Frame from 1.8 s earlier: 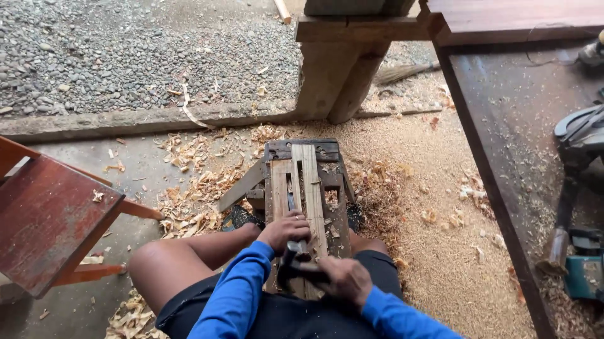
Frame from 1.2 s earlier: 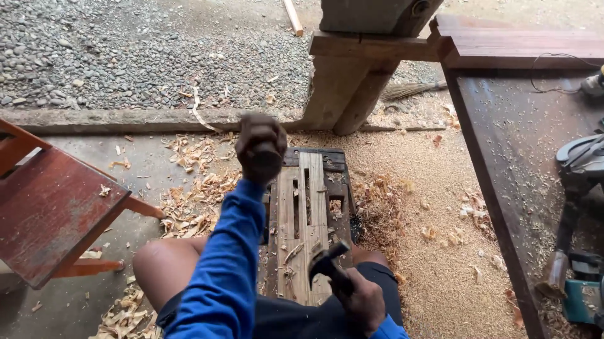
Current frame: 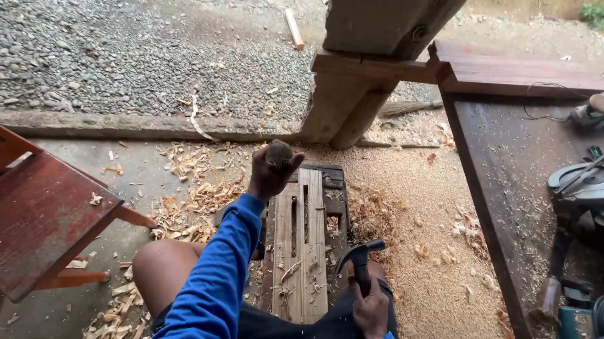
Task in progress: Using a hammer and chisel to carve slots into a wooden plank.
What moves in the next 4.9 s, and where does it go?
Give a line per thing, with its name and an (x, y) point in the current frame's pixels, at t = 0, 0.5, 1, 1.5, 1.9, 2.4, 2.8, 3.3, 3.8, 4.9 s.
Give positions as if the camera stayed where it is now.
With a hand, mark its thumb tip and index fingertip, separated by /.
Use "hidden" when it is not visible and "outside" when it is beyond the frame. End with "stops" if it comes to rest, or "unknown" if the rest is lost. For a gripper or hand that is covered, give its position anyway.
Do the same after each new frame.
black claw hammer: (361, 266) (356, 266) (369, 257) (346, 210) (383, 277) (382, 280) (364, 266) (326, 306) outside (308, 323)
wooden-handled chisel: (278, 158) (296, 174) (319, 181) (307, 198) (290, 143) (282, 185) (289, 264) (294, 271) (295, 274) (294, 267)
left hand: (305, 160)/(292, 158) (315, 176)/(308, 178) (333, 194)/(326, 176) (321, 206)/(317, 194) (307, 140)/(301, 148) (307, 186)/(297, 183) (303, 291)/(302, 278) (298, 289)/(304, 279) (300, 287)/(306, 281) (297, 278)/(304, 272)
right hand: (353, 279)/(360, 278) (349, 281)/(356, 279) (359, 270)/(363, 273) (342, 234)/(342, 225) (375, 290)/(372, 307) (379, 288)/(373, 306) (358, 281)/(356, 296) (325, 317)/(329, 307) outside/(324, 333) (320, 316)/(321, 306)

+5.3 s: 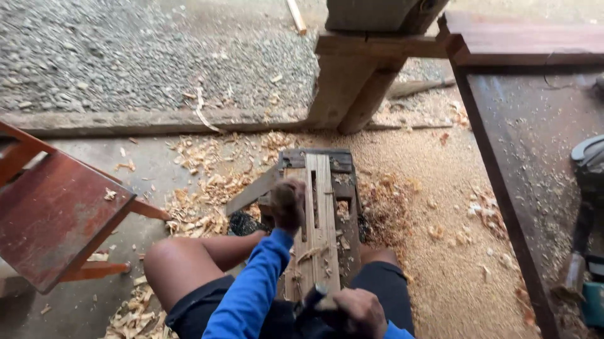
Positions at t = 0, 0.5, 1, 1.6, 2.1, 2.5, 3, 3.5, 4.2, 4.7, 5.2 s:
black claw hammer: (319, 306) (361, 272) (360, 248) (317, 90) (315, 94) (329, 83) (295, 143) (306, 150) (304, 102) (332, 81) (346, 88)
wooden-handled chisel: (285, 200) (277, 175) (294, 166) (294, 163) (295, 160) (297, 161) (297, 165) (299, 169) (299, 169) (301, 167) (300, 176)
left hand: (300, 203)/(301, 198) (281, 161)/(277, 154) (314, 166)/(298, 156) (309, 160)/(307, 165) (308, 158)/(304, 166) (308, 159)/(304, 166) (308, 163)/(306, 170) (308, 166)/(304, 172) (313, 173)/(308, 176) (312, 168)/(307, 175) (305, 172)/(304, 173)
right hand: (339, 312)/(338, 302) (351, 282)/(361, 288) (351, 260)/(355, 261) (317, 110)/(319, 112) (317, 104)/(321, 115) (323, 91)/(318, 95) (297, 125)/(312, 138) (309, 152)/(325, 157) (309, 113)/(320, 124) (320, 110)/(327, 124) (343, 104)/(346, 117)

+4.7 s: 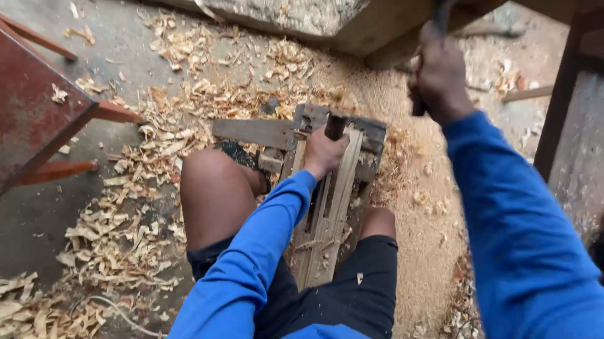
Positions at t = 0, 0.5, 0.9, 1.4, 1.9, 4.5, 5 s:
black claw hammer: (438, 26) (463, 61) (405, 257) (378, 303) (398, 271) (380, 276) (373, 251)
wooden-handled chisel: (334, 128) (341, 163) (301, 172) (376, 302) (381, 272) (362, 278) (355, 261)
left hand: (348, 137)/(338, 139) (350, 164)/(345, 159) (335, 182)/(321, 166) (356, 314)/(373, 333) (302, 132)/(267, 100) unknown
right hand: (398, 68)/(396, 90) (445, 85)/(437, 104) (402, 257)/(392, 268) (386, 276)/(366, 271) (398, 264)/(388, 260) (378, 271)/(371, 259) (367, 254)/(362, 247)

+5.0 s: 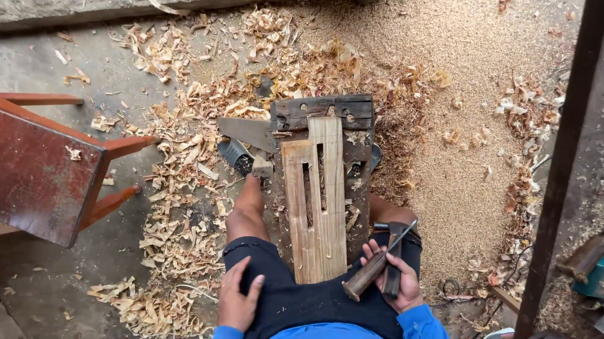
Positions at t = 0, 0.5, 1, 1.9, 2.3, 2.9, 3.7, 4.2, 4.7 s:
black claw hammer: (394, 250) (386, 287) (384, 298) (387, 307) outside (364, 301) (397, 287) stops
wooden-handled chisel: (376, 264) (369, 323) (299, 318) (312, 287) (315, 286) (316, 260) outside (315, 322) (274, 310)
left hand: (259, 277)/(245, 258) outside (328, 315)/(317, 303) (328, 298)/(321, 283) (335, 297)/(328, 274) (324, 263)/(322, 241) outside (335, 329)/(333, 317) (304, 324)/(307, 327)
right hand: (388, 254)/(382, 247) (384, 289)/(360, 285) (372, 298)/(362, 295) (376, 314)/(373, 307) outside (359, 331)/(370, 317) (395, 289)/(384, 293) stops

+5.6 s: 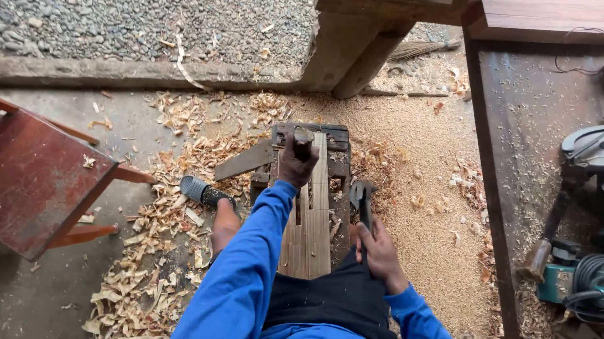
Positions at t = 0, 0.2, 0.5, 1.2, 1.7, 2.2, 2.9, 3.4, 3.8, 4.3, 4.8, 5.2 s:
black claw hammer: (364, 212) (374, 163) (399, 54) (315, 131) (316, 129) (320, 122) (352, 140) (352, 138) (360, 127) (393, 64) (364, 70) (340, 85)
wooden-handled chisel: (302, 148) (300, 143) (299, 140) (299, 146) (305, 151) (305, 155) (305, 182) (305, 148) (313, 145) (311, 145) stops
left hand: (316, 149)/(305, 138) (313, 141)/(304, 139) (310, 139)/(303, 137) (311, 147)/(303, 144) (315, 153)/(303, 151) (316, 157)/(308, 154) (319, 179)/(315, 175) (322, 150)/(314, 151) (328, 144)/(322, 138) (321, 146)/(316, 141) (319, 149)/(310, 147) (319, 149)/(311, 145)
right hand: (361, 226)/(358, 225) (370, 185)/(370, 170) (376, 89)/(384, 69) (310, 127)/(316, 124) (313, 131)/(329, 138) (322, 127)/(330, 129) (347, 150)/(354, 163) (347, 145)/(349, 158) (354, 135)/(352, 147) (388, 77)/(375, 84) (353, 81)/(353, 90) (338, 93)/(345, 108)

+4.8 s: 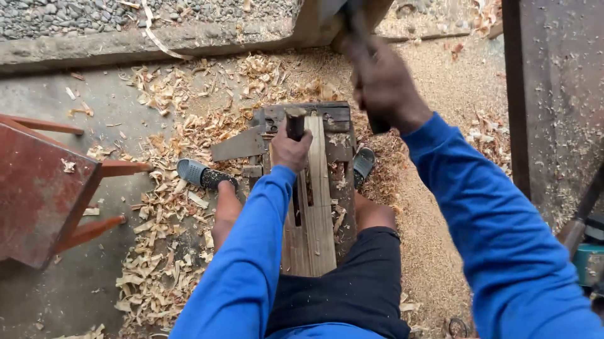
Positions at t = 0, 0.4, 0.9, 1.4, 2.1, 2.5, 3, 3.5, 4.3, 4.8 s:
black claw hammer: (357, 33) (326, 56) (349, 23) (348, 30) (341, 149) (394, 252) (398, 238) (394, 239) (385, 129) (336, 21)
wooden-handled chisel: (294, 128) (294, 125) (291, 132) (291, 132) (292, 214) (276, 226) (250, 175) (265, 162) (285, 150) (287, 140)
left hand: (308, 129)/(297, 125) (308, 129)/(299, 123) (305, 134)/(298, 130) (304, 138)/(298, 133) (301, 211)/(298, 214) (304, 238)/(297, 208) (271, 175)/(266, 167) (288, 156)/(283, 157) (304, 147)/(297, 143) (304, 141)/(299, 144)
right hand: (342, 53)/(344, 59) (324, 69)/(335, 85) (320, 53)/(330, 64) (319, 62)/(322, 63) (340, 161)/(343, 157) (387, 246)/(389, 259) (391, 237)/(387, 246) (388, 237)/(384, 247) (362, 159)/(365, 155) (294, 72)/(304, 74)

